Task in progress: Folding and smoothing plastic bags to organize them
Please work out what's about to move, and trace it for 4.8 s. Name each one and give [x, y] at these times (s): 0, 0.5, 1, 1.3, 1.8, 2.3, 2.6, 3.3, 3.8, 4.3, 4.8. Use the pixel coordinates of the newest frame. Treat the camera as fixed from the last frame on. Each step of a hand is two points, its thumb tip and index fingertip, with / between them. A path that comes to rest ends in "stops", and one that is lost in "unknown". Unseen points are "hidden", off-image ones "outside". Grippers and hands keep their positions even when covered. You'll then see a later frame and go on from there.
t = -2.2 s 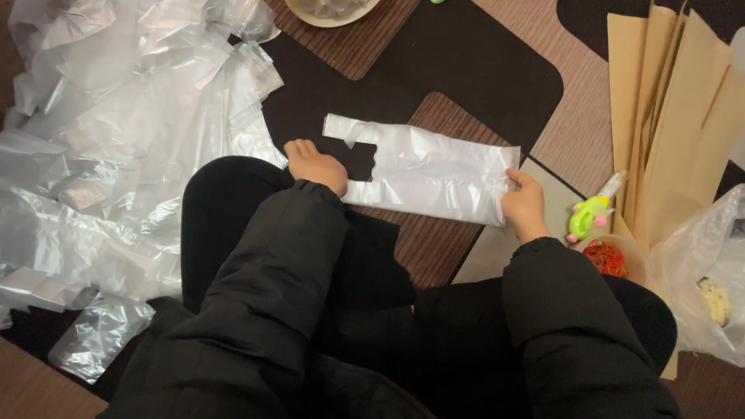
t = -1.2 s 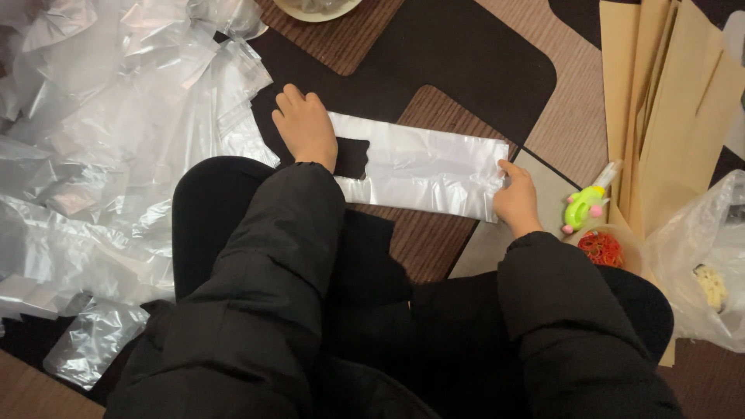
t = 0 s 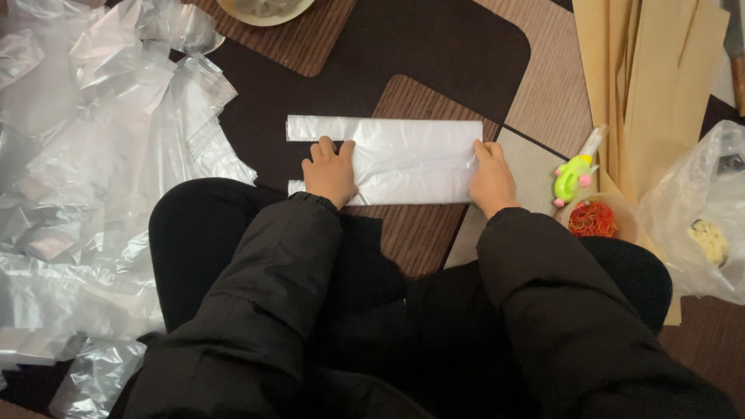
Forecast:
translucent white plastic bag: [398, 161] [400, 159] [400, 155] [413, 152] [406, 160] stops
translucent white plastic bag: hidden hidden hidden hidden hidden hidden [126, 75] [130, 35] [391, 174] [368, 140] [412, 142]
left hand: [351, 190]/[347, 147] [352, 192]/[342, 143] [449, 181]/[454, 155] [401, 184]/[387, 140] [351, 193]/[324, 155] [129, 103]/[127, 100] [125, 90]/[85, 68] [64, 40]/[77, 62] [332, 115]/[349, 121] [272, 105]/[278, 116] [311, 137]/[300, 130]
right hand: [481, 174]/[477, 145] [481, 171]/[479, 144] [479, 174]/[477, 145] [477, 175]/[477, 148] [483, 174]/[482, 149] [533, 140]/[534, 116] [513, 159]/[510, 149] [466, 160]/[460, 150] [423, 199]/[446, 128] [433, 172]/[432, 159] [498, 121]/[497, 118]

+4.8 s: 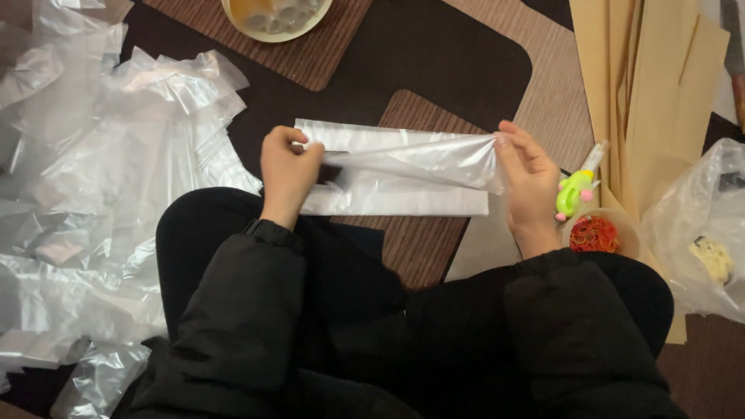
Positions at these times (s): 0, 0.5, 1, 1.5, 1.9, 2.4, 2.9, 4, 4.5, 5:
translucent white plastic bag: [413, 159] [460, 226] [469, 190] [418, 175] [394, 140] [410, 156] [400, 175] stops
left hand: [315, 152]/[305, 146] [403, 186]/[405, 240] [422, 191]/[421, 159] [383, 163]/[396, 158] [341, 125]/[352, 116] [362, 147]/[345, 120] [332, 174]/[315, 118] [340, 188]/[337, 188] [338, 183]/[337, 185] [334, 178]/[334, 176]
right hand: [498, 141]/[496, 138] [505, 166]/[506, 151] [539, 152]/[526, 131] [511, 144]/[520, 142] [478, 153]/[471, 149] [498, 146]/[515, 132] [475, 160]/[479, 143] [476, 177]/[489, 164] [475, 178]/[485, 170] [486, 169]/[479, 162]

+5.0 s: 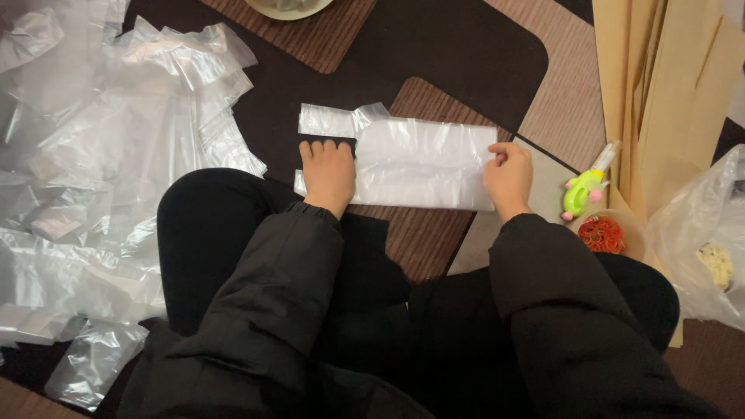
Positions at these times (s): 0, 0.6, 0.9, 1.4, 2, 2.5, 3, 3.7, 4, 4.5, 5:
translucent white plastic bag: hidden hidden hidden hidden hidden hidden [178, 70] [431, 141] [431, 153] [419, 165] [428, 160]
left hand: [341, 163]/[342, 162] [337, 145]/[309, 117] [361, 168]/[355, 153] [391, 163]/[394, 143] [379, 149]/[383, 131] [199, 102]/[185, 87] [177, 66]/[166, 51] [426, 141]/[411, 133] [415, 144]/[404, 130] [412, 134]/[405, 112] [399, 157]/[393, 130]
right hand: [497, 162]/[490, 155] [470, 185]/[474, 164] [477, 177]/[474, 162] [452, 164]/[451, 146] [490, 165]/[494, 150] [627, 130]/[629, 155] [574, 162]/[572, 166] [484, 154]/[483, 144] [476, 164]/[499, 163] [462, 203]/[448, 145] [473, 173]/[473, 135]

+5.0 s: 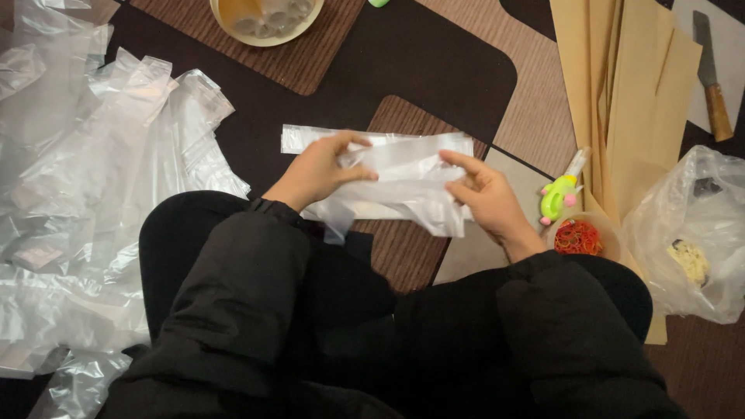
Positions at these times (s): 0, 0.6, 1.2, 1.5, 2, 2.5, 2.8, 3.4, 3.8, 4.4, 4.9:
left hand: [373, 179]/[366, 153] [307, 149]/[307, 149] [352, 203]/[331, 185] [342, 202]/[333, 192] [313, 206]/[314, 207] [319, 194]/[311, 182] [330, 206]/[325, 190] [331, 213]/[322, 190] [345, 193]/[333, 186] [349, 178]/[337, 188] [369, 145]/[375, 138]
right hand: [445, 191]/[442, 155] [474, 194]/[472, 140] [470, 199]/[464, 152] [472, 197]/[461, 154] [474, 196]/[463, 154] [471, 196]/[466, 152] [465, 196]/[468, 153] [470, 189]/[477, 171] [472, 188]/[476, 182] [466, 183]/[471, 174] [457, 207]/[450, 201]

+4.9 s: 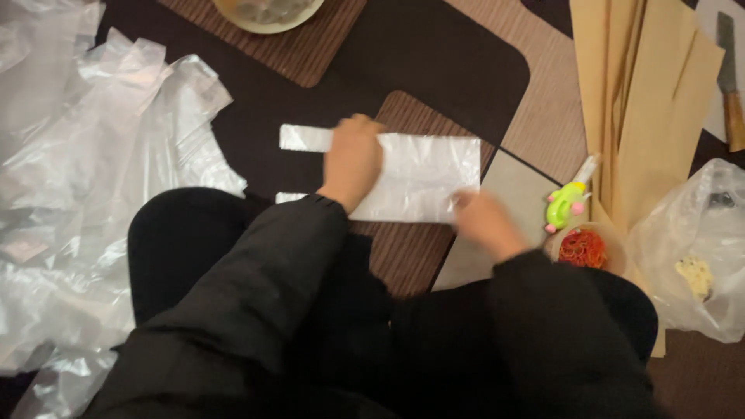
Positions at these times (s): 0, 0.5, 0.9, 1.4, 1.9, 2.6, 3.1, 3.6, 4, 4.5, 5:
translucent white plastic bag: hidden hidden hidden hidden [136, 103] [384, 148] [413, 182] [390, 195] [402, 183] [461, 204] [400, 130]
left hand: [373, 142]/[380, 135] [420, 144]/[422, 140] [417, 146]/[421, 140] [250, 83]/[251, 74] [141, 115]/[137, 112] [363, 167]/[345, 162] [407, 208]/[377, 191] [382, 144]/[370, 122] [369, 190]/[362, 180] [394, 206]/[395, 204] [316, 112]/[320, 70]
right hand: [462, 210]/[454, 202] [426, 261]/[416, 240] [427, 254]/[418, 228] [472, 234]/[455, 217] [524, 208]/[521, 201] [462, 174]/[463, 154] [454, 171]/[458, 172] [454, 214]/[440, 164] [468, 196]/[467, 141] [520, 234]/[526, 147] [497, 166]/[522, 102]

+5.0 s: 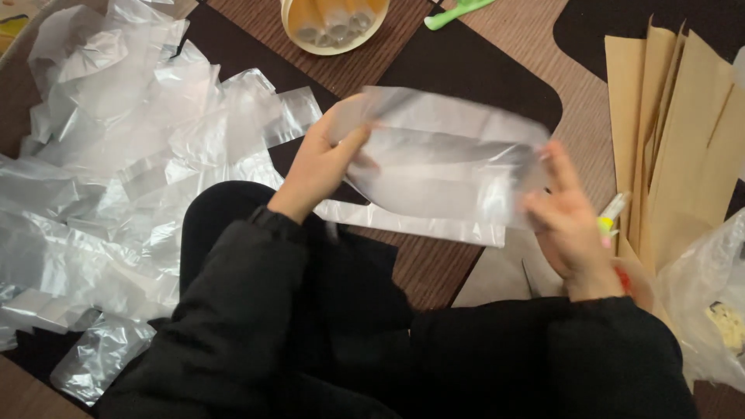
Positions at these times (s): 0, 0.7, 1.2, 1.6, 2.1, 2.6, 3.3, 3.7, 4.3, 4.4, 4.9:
translucent white plastic bag: [442, 157] [430, 197] stops
left hand: [369, 134]/[377, 98] [369, 187]/[370, 174] [369, 202]/[372, 179] [370, 213]/[375, 197] [368, 204]/[367, 205] [354, 183]/[355, 189] [350, 176]/[344, 176] [364, 169]/[364, 150] [376, 199]/[367, 179] [377, 198]/[368, 178] [341, 162]/[337, 155]
right hand: [532, 200]/[559, 142] [503, 227]/[507, 174] [508, 232]/[525, 190] [505, 226]/[524, 197] [499, 229]/[501, 200] [494, 232]/[498, 201] [492, 232]/[497, 200] [492, 232]/[498, 200] [510, 209]/[514, 192] [511, 211]/[516, 198] [512, 211]/[517, 202]

